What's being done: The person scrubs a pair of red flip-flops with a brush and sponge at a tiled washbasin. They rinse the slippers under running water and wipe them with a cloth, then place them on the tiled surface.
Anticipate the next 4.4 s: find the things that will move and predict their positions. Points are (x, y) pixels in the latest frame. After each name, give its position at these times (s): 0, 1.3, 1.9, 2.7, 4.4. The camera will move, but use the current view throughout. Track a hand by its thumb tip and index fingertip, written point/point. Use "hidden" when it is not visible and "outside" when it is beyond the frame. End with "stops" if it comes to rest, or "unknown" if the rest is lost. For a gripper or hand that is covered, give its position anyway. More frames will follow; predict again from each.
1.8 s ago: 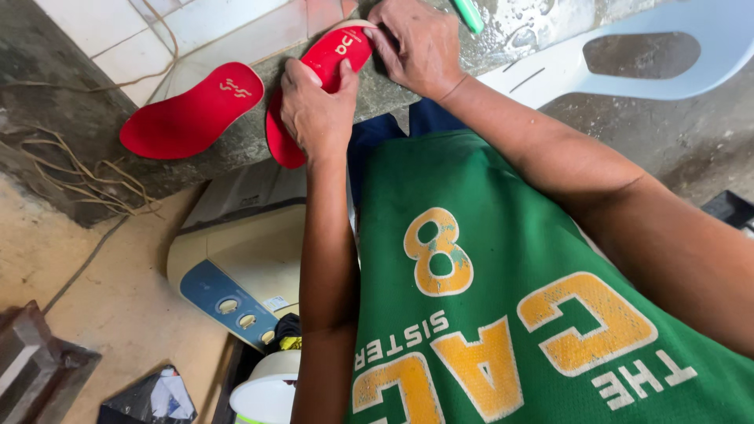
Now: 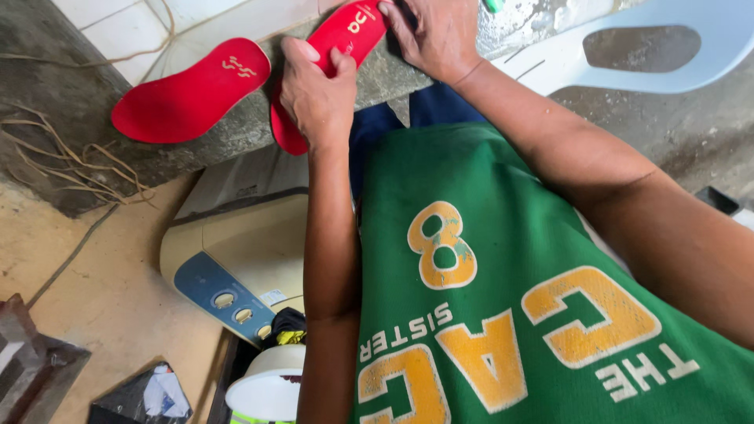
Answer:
left hand: (335, 57)/(311, 58) (335, 64)/(307, 63) (330, 47)/(308, 54) (342, 71)/(314, 68) (327, 56)/(308, 56)

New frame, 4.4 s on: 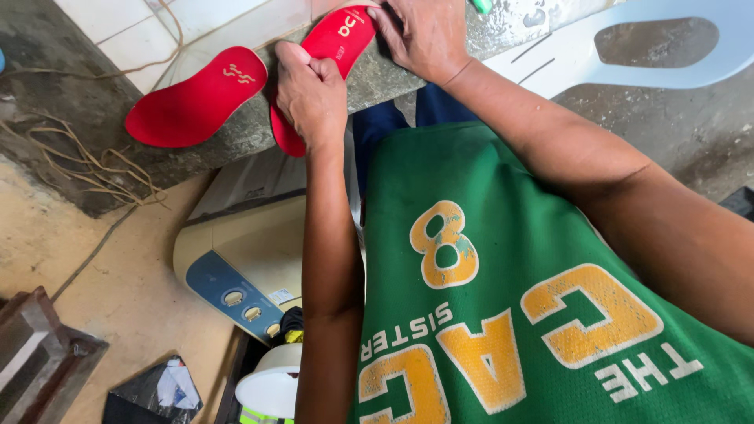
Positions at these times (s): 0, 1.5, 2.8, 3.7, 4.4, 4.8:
red insole with white On logo: (316, 68) (327, 88) (336, 113) (303, 114) stops
small white squeeze bottle: hidden hidden outside outside (284, 118) (324, 95)
left hand: (319, 56)/(300, 56) (125, 77)/(106, 72) (271, 114)/(280, 131) (238, 135)/(252, 124) (239, 112)/(252, 120) (242, 108)/(252, 121)

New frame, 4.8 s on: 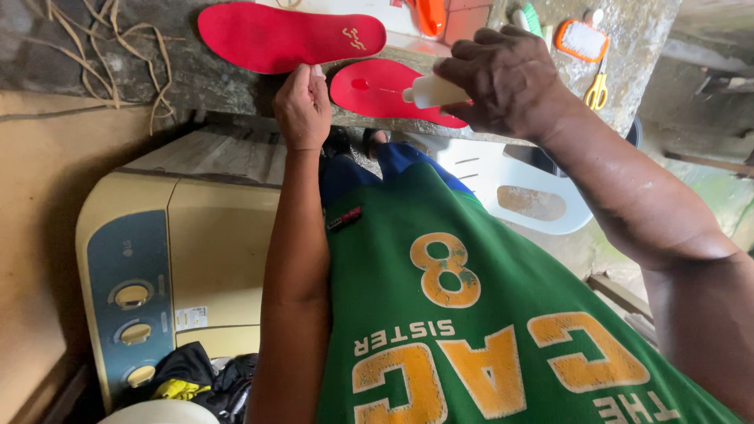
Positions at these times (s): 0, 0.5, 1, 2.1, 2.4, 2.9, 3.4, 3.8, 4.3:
small white squeeze bottle: (445, 91) (517, 113) (529, 126) (528, 123) (511, 102) (353, 38) (421, 43) (440, 38) (407, 35)
left hand: (319, 68)/(313, 84) (319, 74)/(314, 88) (320, 75)/(315, 88) (319, 73)/(313, 87) (275, 69)/(271, 73) (232, 51)/(223, 52) (233, 48)/(225, 48) (232, 46)/(221, 48) (226, 41)/(206, 30)
right hand: (447, 112)/(442, 68) (514, 136)/(517, 97) (522, 147)/(528, 110) (517, 145)/(527, 106) (495, 126)/(510, 81) (361, 71)/(359, 25) (422, 72)/(420, 27) (442, 65)/(448, 24) (408, 62)/(412, 19)

